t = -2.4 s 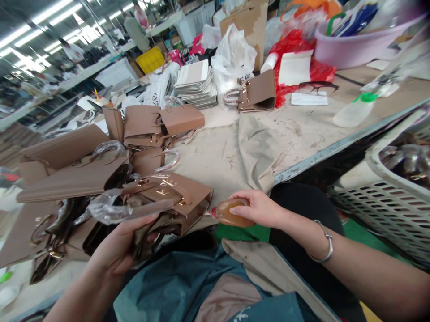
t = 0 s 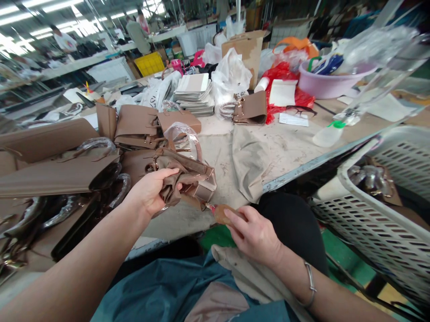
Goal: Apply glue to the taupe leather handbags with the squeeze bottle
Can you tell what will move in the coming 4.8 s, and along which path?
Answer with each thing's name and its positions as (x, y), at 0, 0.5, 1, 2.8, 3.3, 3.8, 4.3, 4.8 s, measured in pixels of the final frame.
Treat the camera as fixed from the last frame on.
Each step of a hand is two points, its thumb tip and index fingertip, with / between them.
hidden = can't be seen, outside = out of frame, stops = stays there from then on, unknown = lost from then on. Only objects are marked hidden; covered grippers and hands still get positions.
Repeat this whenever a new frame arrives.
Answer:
amber glue squeeze bottle: (226, 215) (232, 211) (234, 204) (234, 200) (244, 186) (244, 188) (247, 182) (255, 178)
small taupe leather handbag: (186, 177) (186, 177) (188, 174) (197, 172) stops
left hand: (179, 174)/(180, 170) (179, 173)/(180, 170) (182, 169)/(183, 167) (194, 160)/(192, 156) unknown
right hand: (233, 226)/(225, 214) (238, 215)/(232, 202) (239, 214)/(234, 200) (244, 207)/(236, 196) (256, 197)/(242, 189) (255, 200)/(241, 190) (258, 192)/(249, 181) (260, 189)/(259, 174)

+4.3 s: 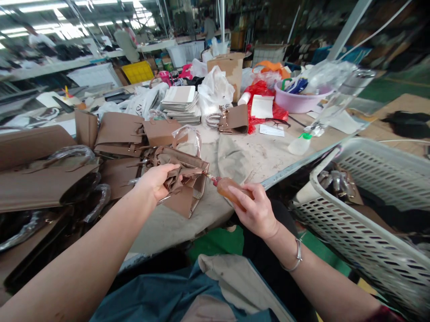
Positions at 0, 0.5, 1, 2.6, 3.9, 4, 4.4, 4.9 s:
amber glue squeeze bottle: (229, 189) (235, 185) (240, 183) (234, 192) (225, 202) (225, 202) (228, 198) (223, 202)
right hand: (239, 199)/(230, 188) (241, 195)/(238, 182) (242, 187)/(245, 174) (237, 196)/(236, 183) (232, 205)/(226, 194) (231, 206)/(226, 194) (237, 206)/(231, 193) (229, 206)/(225, 194)

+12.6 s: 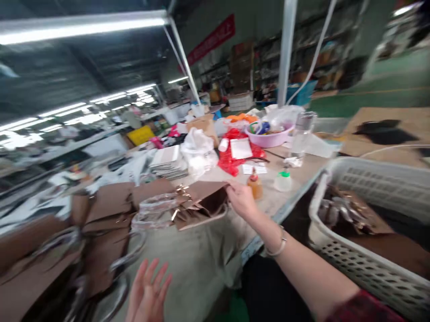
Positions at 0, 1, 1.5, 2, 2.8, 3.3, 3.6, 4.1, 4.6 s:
small taupe leather handbag: (200, 202) outside outside (151, 302) (145, 306) (149, 303) (155, 296) (157, 294) (161, 294)
right hand: (223, 186)/(215, 186) outside/(172, 269) (192, 310)/(181, 261) (173, 280)/(176, 260) (175, 320)/(181, 297) (181, 293)/(182, 276) (182, 279)/(185, 280) outside outside

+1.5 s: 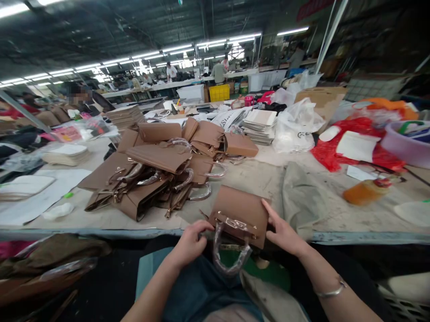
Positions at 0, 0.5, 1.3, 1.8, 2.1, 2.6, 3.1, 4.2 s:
small taupe leather handbag: (239, 217) (241, 206) (237, 205) (237, 206) (240, 205) (246, 205) (250, 206) hidden
left hand: (204, 240)/(218, 230) (223, 221)/(222, 215) (224, 213)/(221, 223) (237, 228)/(236, 227) (237, 225)/(237, 225) (243, 224)/(235, 236) (228, 209)/(224, 218) unknown
right hand: (263, 231)/(262, 200) (259, 206)/(257, 197) (257, 226)/(261, 218) (261, 216)/(261, 209) (262, 210)/(262, 213) (226, 250)/(233, 251) (236, 271)/(237, 266) unknown

